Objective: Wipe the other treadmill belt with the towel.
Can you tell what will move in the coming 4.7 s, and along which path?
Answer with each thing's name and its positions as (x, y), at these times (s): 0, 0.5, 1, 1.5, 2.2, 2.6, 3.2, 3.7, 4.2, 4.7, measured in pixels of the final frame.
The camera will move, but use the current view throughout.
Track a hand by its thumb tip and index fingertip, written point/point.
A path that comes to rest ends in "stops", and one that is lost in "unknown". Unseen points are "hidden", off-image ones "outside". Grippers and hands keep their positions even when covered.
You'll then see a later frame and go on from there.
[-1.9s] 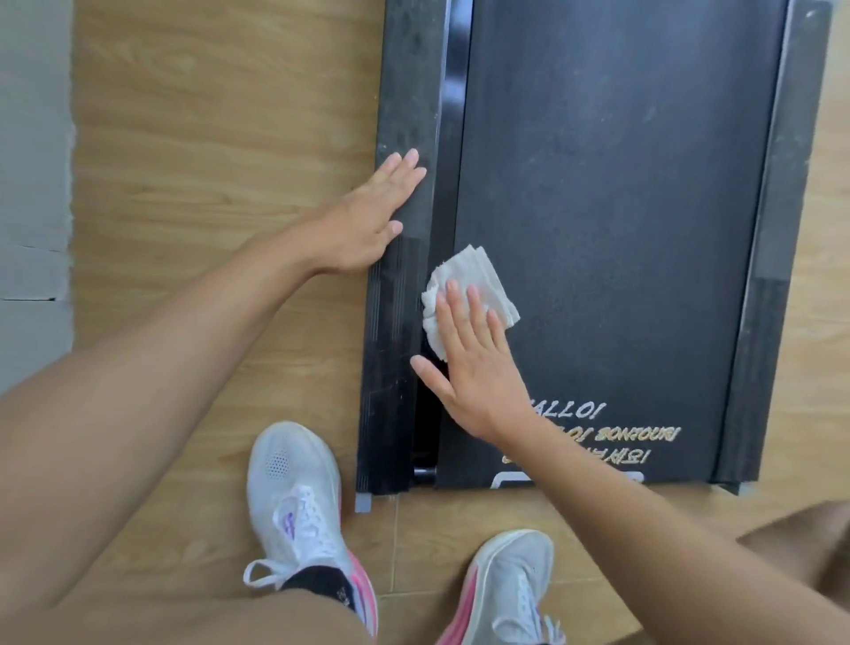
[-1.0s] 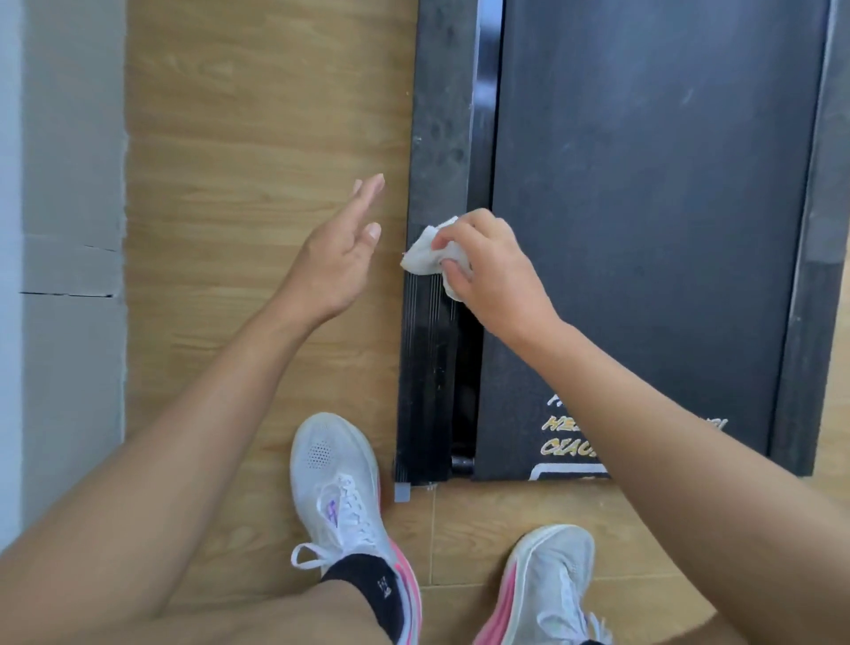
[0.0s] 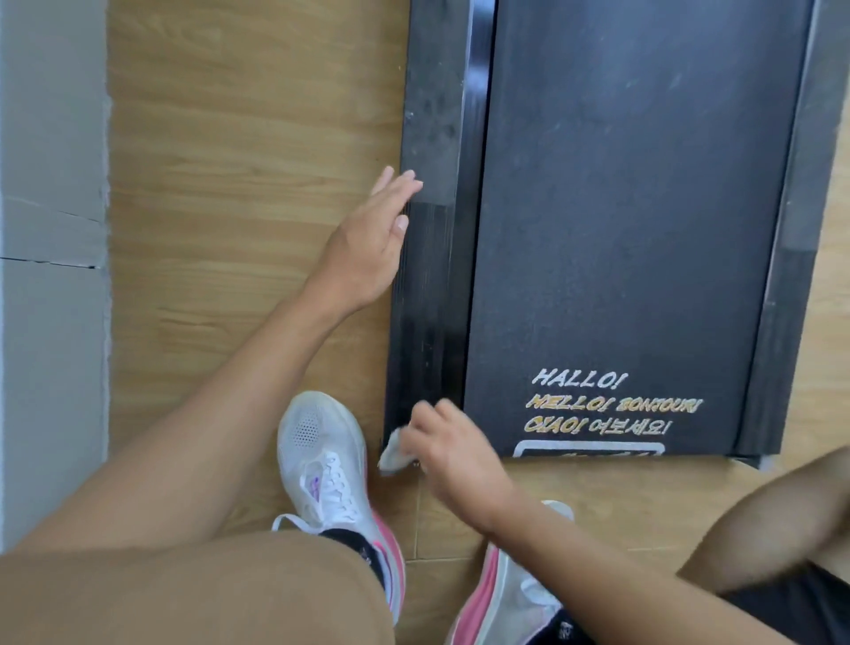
small white towel: (397, 452) (473, 170) (492, 251) (492, 254) hidden hidden hidden hidden hidden hidden
left hand: (394, 221)/(415, 187) (409, 280)/(407, 213) (421, 318)/(409, 224) (405, 314)/(406, 232) unknown
right hand: (428, 449)/(403, 455) (493, 153)/(484, 144) (491, 271)/(511, 241) (488, 273)/(510, 234) unknown

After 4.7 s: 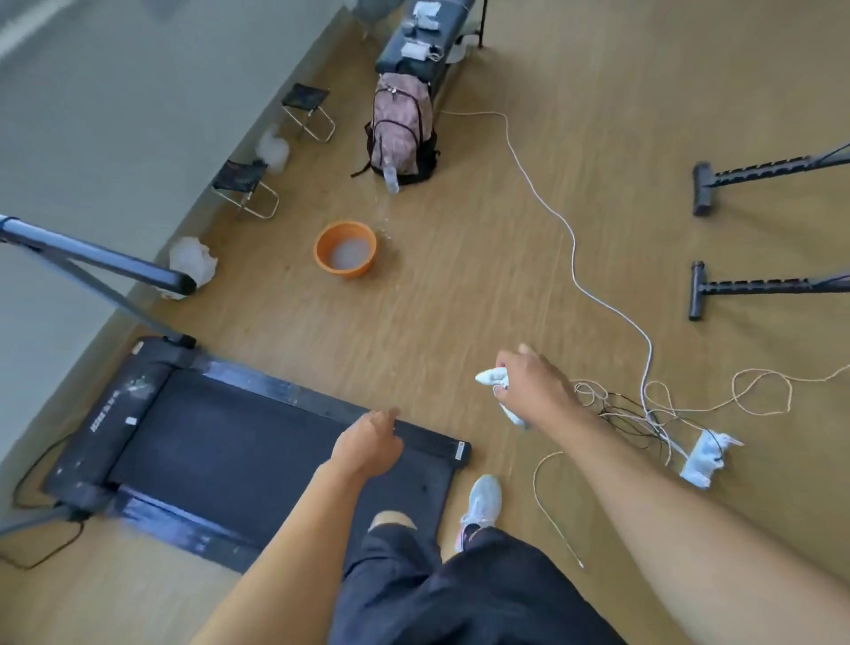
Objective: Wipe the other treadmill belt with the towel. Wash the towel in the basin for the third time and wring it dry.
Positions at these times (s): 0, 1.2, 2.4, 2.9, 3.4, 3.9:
small white towel: (498, 383) (338, 67) (339, 168) (344, 241) (352, 255) (346, 246)
left hand: (386, 436)/(396, 413) (320, 128)/(308, 137) (345, 178)/(345, 178) (349, 249)/(346, 248) (357, 261)/(353, 256) (349, 253)/(347, 250)
right hand: (501, 383)/(503, 374) (339, 64)/(332, 66) (329, 159)/(329, 161) (347, 235)/(334, 235) (352, 251)/(353, 249) (341, 247)/(348, 243)

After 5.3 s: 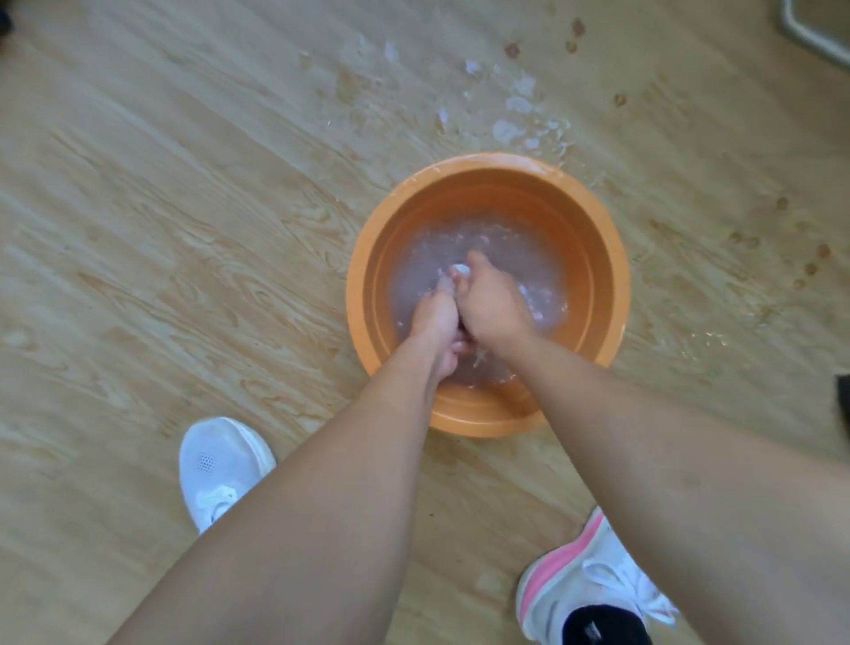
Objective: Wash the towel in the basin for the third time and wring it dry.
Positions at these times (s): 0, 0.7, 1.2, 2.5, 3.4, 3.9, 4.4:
small white towel: (457, 274) (473, 268) (463, 291) (459, 261) (445, 275) (468, 285) (461, 287)
left hand: (448, 276)/(469, 298) (453, 259)/(477, 288) (426, 288)/(408, 284) (442, 281)/(462, 299) (432, 302)/(454, 311) (446, 282)/(418, 267) (437, 270)/(461, 282)
right hand: (456, 269)/(460, 277) (458, 259)/(462, 277) (496, 245)/(506, 241) (436, 260)/(447, 266) (429, 273)/(440, 270) (476, 255)/(485, 262) (446, 226)/(452, 256)

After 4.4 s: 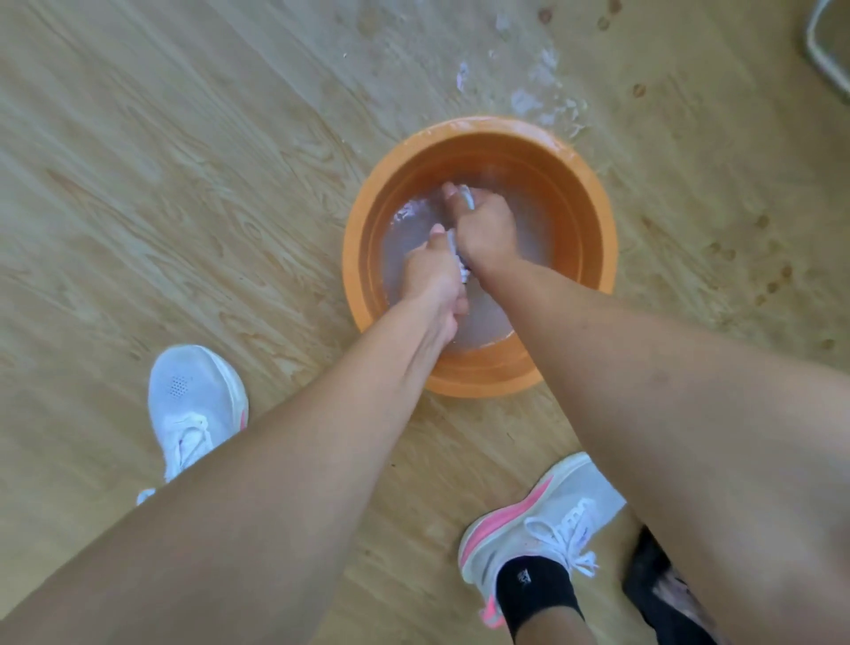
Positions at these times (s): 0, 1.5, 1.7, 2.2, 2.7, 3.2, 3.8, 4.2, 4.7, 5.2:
small white towel: (458, 253) (472, 258) (458, 250) (484, 257) (484, 243) (475, 221) (465, 265) (480, 252) (595, 220) (589, 155)
left hand: (438, 232)/(459, 248) (462, 221)/(471, 245) (427, 229)/(410, 237) (446, 268)/(455, 253) (474, 258)/(474, 230) (454, 228)/(463, 257) (462, 222)/(474, 243) (457, 241)/(433, 236) (438, 330)/(494, 276) (436, 281)/(464, 238)
right hand: (453, 189)/(454, 221) (480, 215)/(474, 233) (501, 200)/(503, 222) (497, 241)/(482, 248) (492, 255)/(489, 238) (453, 214)/(452, 234) (473, 229)/(465, 236) (495, 231)/(477, 233) (534, 202)/(536, 205) (534, 142)/(542, 185)

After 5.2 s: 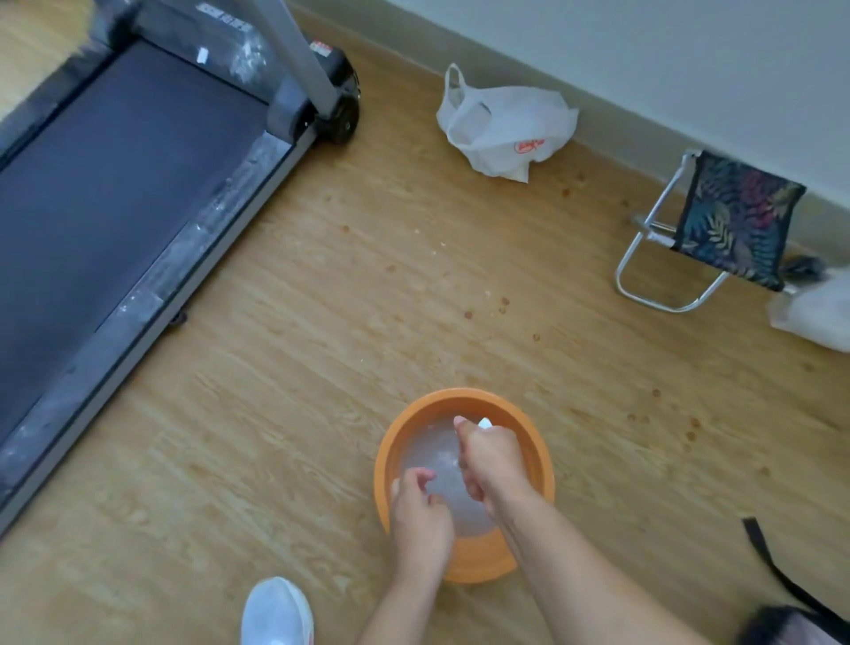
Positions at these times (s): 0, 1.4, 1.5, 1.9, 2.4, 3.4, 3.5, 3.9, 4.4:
small white towel: (485, 426) (476, 453) (477, 470) (471, 481) (489, 463) (510, 486) (459, 449) (472, 489) (460, 519)
left hand: (427, 504)/(436, 476) (482, 464)/(485, 439) (474, 461)/(475, 448) (474, 475)/(458, 485) (489, 475)/(480, 482) (506, 464)/(505, 475) (485, 460)/(492, 447) (450, 495)/(451, 477) (461, 509)/(491, 498)
right hand: (459, 421)/(465, 447) (480, 413)/(452, 439) (477, 431)/(458, 440) (487, 478)/(482, 472) (502, 458)/(500, 462) (512, 467)/(477, 476) (495, 453)/(463, 453) (488, 463)/(462, 463) (484, 492)/(461, 480)

